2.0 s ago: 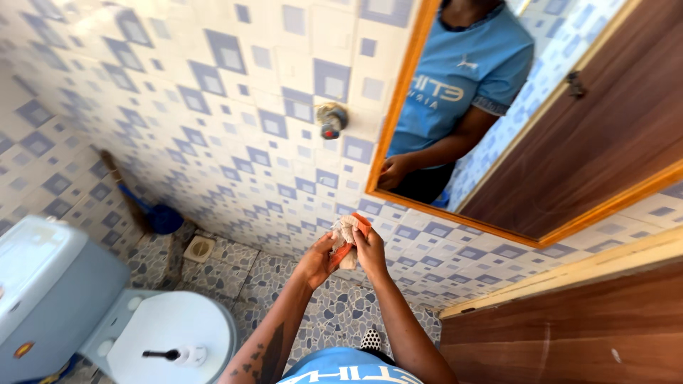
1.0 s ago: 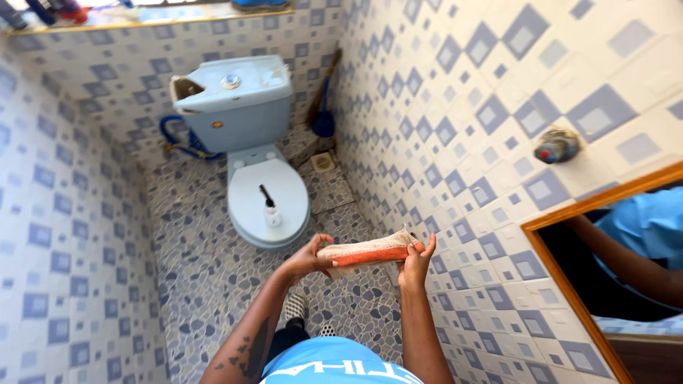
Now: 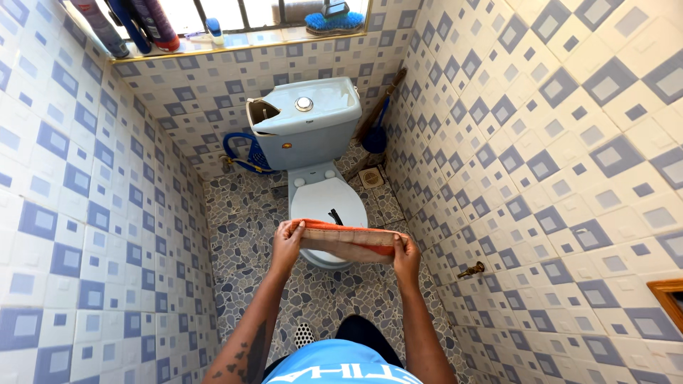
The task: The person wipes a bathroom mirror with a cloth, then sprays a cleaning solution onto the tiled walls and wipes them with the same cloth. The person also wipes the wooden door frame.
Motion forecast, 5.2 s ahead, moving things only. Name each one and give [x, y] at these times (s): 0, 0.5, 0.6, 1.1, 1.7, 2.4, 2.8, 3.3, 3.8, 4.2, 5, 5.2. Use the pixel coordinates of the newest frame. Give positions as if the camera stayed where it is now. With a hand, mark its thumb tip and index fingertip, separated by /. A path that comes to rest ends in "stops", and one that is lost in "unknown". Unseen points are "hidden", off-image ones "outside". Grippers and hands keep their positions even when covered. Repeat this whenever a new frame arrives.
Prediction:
orange and beige striped cloth: [347, 242] [365, 191] [369, 181] [393, 171] [362, 173] [297, 154] [313, 153] [374, 179] [417, 221] [427, 240] [459, 157] [463, 154]
clear spray bottle with black trigger: [336, 219] [336, 219] [336, 219] [336, 219] [336, 219] [336, 227] [350, 211] [377, 203] [432, 197] [461, 213] [466, 209] [468, 202]
left hand: [302, 223]/[303, 225] [324, 162]/[325, 166] [331, 153]/[333, 158] [383, 159]/[381, 157] [350, 156]/[361, 161] [278, 149]/[291, 142] [298, 145]/[310, 141] [371, 172]/[386, 177] [427, 188]/[442, 199] [446, 213]/[454, 226] [453, 138]/[470, 147] [458, 135]/[474, 144]
right hand: [397, 236]/[392, 236] [414, 182]/[399, 185] [415, 173]/[404, 173] [403, 159]/[392, 158] [385, 153]/[373, 154] [328, 210]/[333, 206] [352, 187]/[357, 192] [408, 162]/[406, 165] [473, 164]/[480, 161] [509, 180]/[506, 165] [497, 166]/[519, 163] [502, 159]/[521, 156]

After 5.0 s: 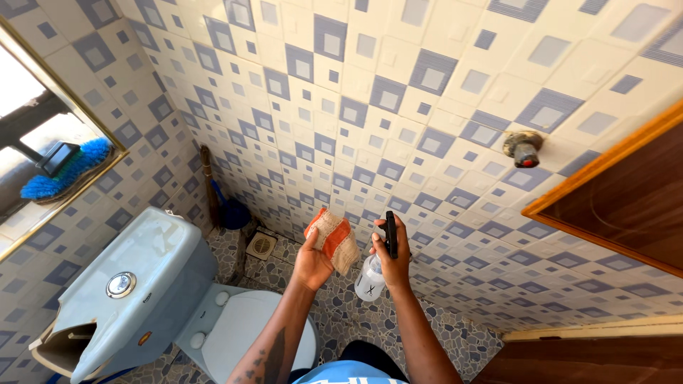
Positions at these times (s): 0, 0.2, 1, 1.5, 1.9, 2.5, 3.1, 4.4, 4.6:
orange and beige striped cloth: [334, 239] [334, 230] [358, 186] [363, 180] [399, 128] [440, 134] [476, 95] [464, 83] [379, 92]
clear spray bottle with black trigger: [376, 267] [369, 252] [420, 184] [422, 196] [440, 180] [459, 173] [461, 175] [456, 167] [459, 168]
left hand: [314, 228]/[334, 219] [315, 220]/[334, 212] [344, 177]/[355, 173] [358, 171]/[356, 170] [433, 155]/[423, 128] [448, 163]/[453, 148] [463, 135]/[486, 121] [478, 109]/[497, 89] [401, 97]/[382, 79]
right hand: [375, 235]/[386, 214] [372, 222]/[382, 205] [417, 179]/[421, 169] [415, 196]/[415, 186] [438, 184]/[443, 169] [457, 181]/[462, 167] [460, 179]/[468, 166] [457, 172]/[466, 162] [458, 173]/[467, 161]

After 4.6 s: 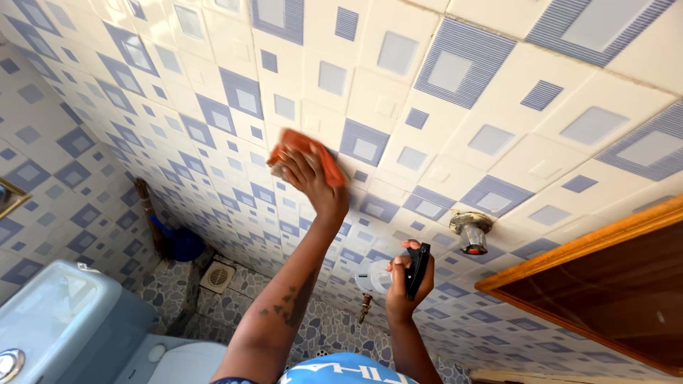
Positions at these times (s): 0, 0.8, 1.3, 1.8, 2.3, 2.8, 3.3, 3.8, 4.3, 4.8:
orange and beige striped cloth: [307, 159] [320, 131] [293, 165] [299, 187] [320, 181] [330, 170] [303, 116] [298, 149] [324, 163] [369, 152]
clear spray bottle with black trigger: [387, 275] [395, 276] [382, 273] [375, 266] [376, 264] [382, 266] [381, 271] [373, 266] [372, 268] [377, 255]
left hand: [333, 167]/[312, 143] [354, 148]/[336, 121] [314, 172]/[284, 154] [322, 189]/[293, 175] [347, 193]/[322, 168] [359, 181]/[339, 157] [334, 121]/[279, 101] [312, 144]/[268, 128] [363, 170]/[312, 138] [414, 177]/[403, 135]
right hand: [398, 259]/[409, 245] [407, 261]/[418, 249] [392, 256]/[401, 244] [384, 250]/[392, 238] [388, 249]/[398, 236] [393, 251]/[402, 238] [394, 253]/[403, 242] [386, 247]/[394, 235] [385, 251]/[394, 239] [389, 241]/[398, 229]

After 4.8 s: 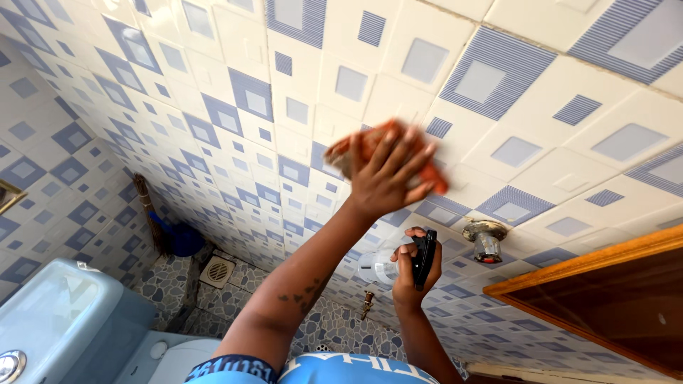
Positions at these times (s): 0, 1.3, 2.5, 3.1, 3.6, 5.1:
orange and beige striped cloth: [386, 158] [454, 92] [287, 75] [316, 63] [362, 199] [504, 164]
clear spray bottle with black trigger: [392, 262] [381, 259] [385, 254] [362, 262] [410, 261] [451, 317]
left hand: [433, 184]/[424, 142] [512, 140]/[532, 94] [316, 63]/[271, 31] [356, 50]/[299, 4] [398, 218]/[396, 190] [550, 196]/[571, 162]
right hand: [404, 248]/[413, 236] [391, 243]/[399, 232] [395, 239]/[404, 225] [376, 244]/[383, 228] [429, 233]/[433, 220] [483, 309]/[497, 292]

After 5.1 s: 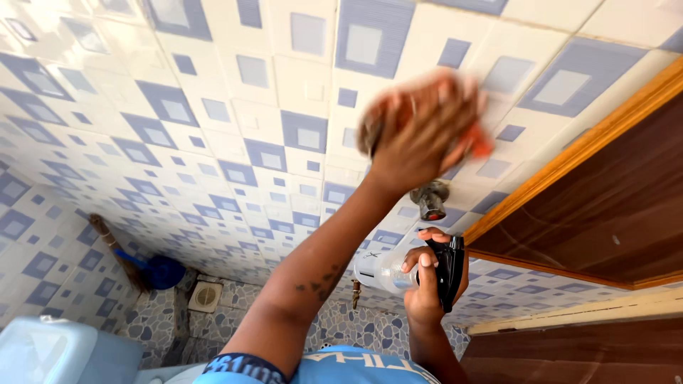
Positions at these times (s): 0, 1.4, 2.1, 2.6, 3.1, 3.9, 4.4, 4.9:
orange and beige striped cloth: [422, 117] [277, 106] [253, 162] [292, 188] [379, 207] [412, 225] [392, 239] [420, 255]
clear spray bottle with black trigger: [398, 271] [392, 289] [412, 308] [453, 316] [458, 327] [493, 339] [465, 347] [501, 336]
left hand: [469, 139]/[475, 102] [313, 99]/[266, 65] [277, 168]/[235, 161] [318, 192]/[281, 187] [407, 211]/[370, 191] [437, 234]/[404, 217] [418, 245]/[390, 227] [442, 259]/[423, 247]
right hand: [425, 257]/[436, 239] [419, 265]/[426, 246] [428, 293]/[436, 281] [460, 303]/[465, 287] [466, 310]/[468, 296] [500, 322]/[508, 305] [459, 324]/[458, 320] [509, 321]/[511, 313]

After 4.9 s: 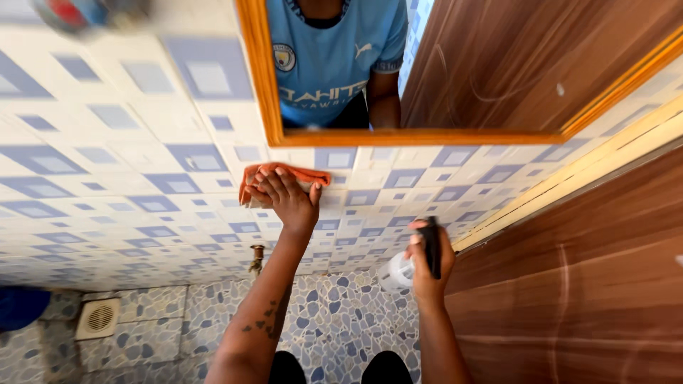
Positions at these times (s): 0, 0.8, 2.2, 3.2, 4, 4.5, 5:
orange and beige striped cloth: [280, 183] [415, 154] [438, 198] [291, 235] [301, 242] [411, 243] [412, 187]
clear spray bottle with black trigger: [407, 265] [424, 297] [403, 295] [391, 295] [392, 288] [417, 297] [425, 295]
left hand: [319, 182]/[277, 169] [401, 151]/[417, 139] [451, 208]/[461, 207] [312, 235]/[298, 223] [321, 240]/[309, 232] [409, 252]/[426, 246] [431, 206]/[436, 197]
right hand: [414, 239]/[416, 228] [444, 281]/[450, 272] [421, 282]/[425, 273] [405, 280]/[411, 273] [407, 276]/[407, 273] [440, 289]/[445, 284] [441, 292]/[444, 283]

